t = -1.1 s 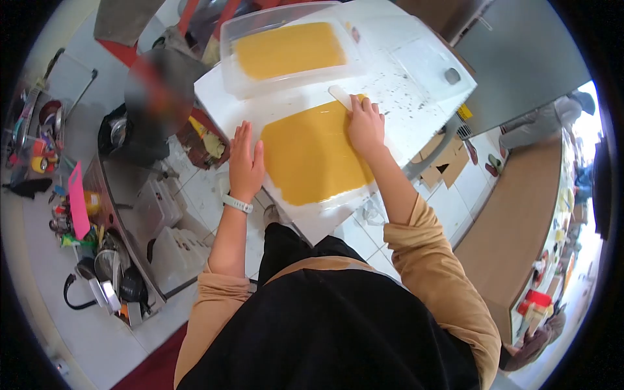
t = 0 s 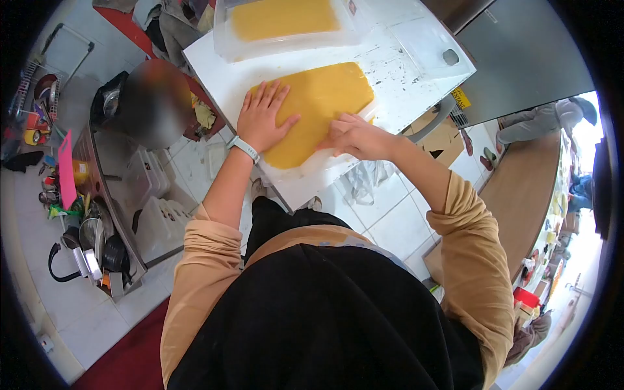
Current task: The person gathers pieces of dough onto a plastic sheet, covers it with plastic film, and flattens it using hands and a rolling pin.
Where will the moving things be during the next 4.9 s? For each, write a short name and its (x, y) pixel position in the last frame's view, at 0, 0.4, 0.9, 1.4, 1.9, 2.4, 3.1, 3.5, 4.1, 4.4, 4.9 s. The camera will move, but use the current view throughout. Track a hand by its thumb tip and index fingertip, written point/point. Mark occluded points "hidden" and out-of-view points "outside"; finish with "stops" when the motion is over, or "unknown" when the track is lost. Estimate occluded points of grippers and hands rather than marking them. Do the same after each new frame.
white rolling pin: (345, 136) (395, 143) (491, 312) (503, 319) hidden hidden hidden hidden hidden hidden hidden
yellow dough slab in plastic film: (310, 109) (310, 109) (310, 109) (310, 109) (310, 109) (310, 109) (315, 107) (304, 97) outside (284, 19) (288, 21)
left hand: (296, 116)/(286, 86) (296, 120)/(293, 89) (376, 133)/(370, 102) (450, 166)/(452, 147) (447, 153)/(443, 135) (261, 130)/(238, 120) (256, 126)/(249, 157) (255, 159)/(288, 154) outside (235, 38)/(226, 38) (262, 52)/(259, 47)
right hand: (338, 155)/(320, 148) (403, 161)/(406, 135) (490, 307)/(495, 309) (503, 316)/(507, 317) (499, 319)/(503, 323) (456, 196)/(455, 190) (381, 101)/(375, 109) (372, 69)/(361, 73) outside (339, 24)/(346, 21) (442, 54)/(449, 41)

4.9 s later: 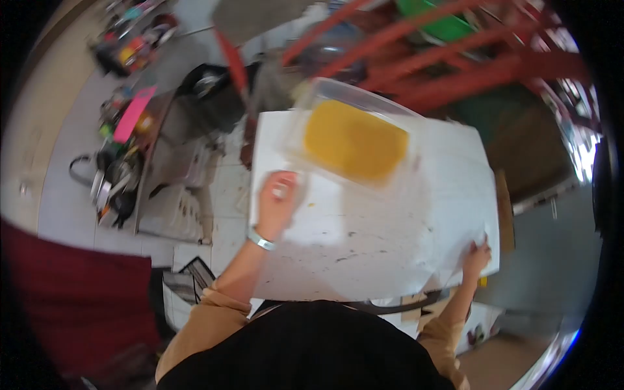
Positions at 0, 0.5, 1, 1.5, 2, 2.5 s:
yellow dough slab in plastic film: (355, 142) (355, 142) (355, 142) (355, 142) (355, 142) (368, 206)
clear plastic container: (355, 138) (355, 138) (355, 138) (355, 138) (372, 156) (372, 210)
clear plastic lid: (462, 216) (462, 216) (462, 216) (462, 216) (468, 237) (514, 209)
small metal ring cutter: (479, 247) (166, 202) hidden hidden hidden hidden
left hand: (295, 183)/(296, 177) (162, 200)/(166, 196) (128, 167)/(134, 164) (288, 144)/(282, 128) (301, 158)/(296, 145) (307, 235)/(301, 212)
right hand: (473, 244)/(488, 234) (249, 238)/(265, 202) (350, 268)/(356, 269) (470, 271)/(484, 292) (468, 273)/(463, 276) (489, 276)/(505, 262)

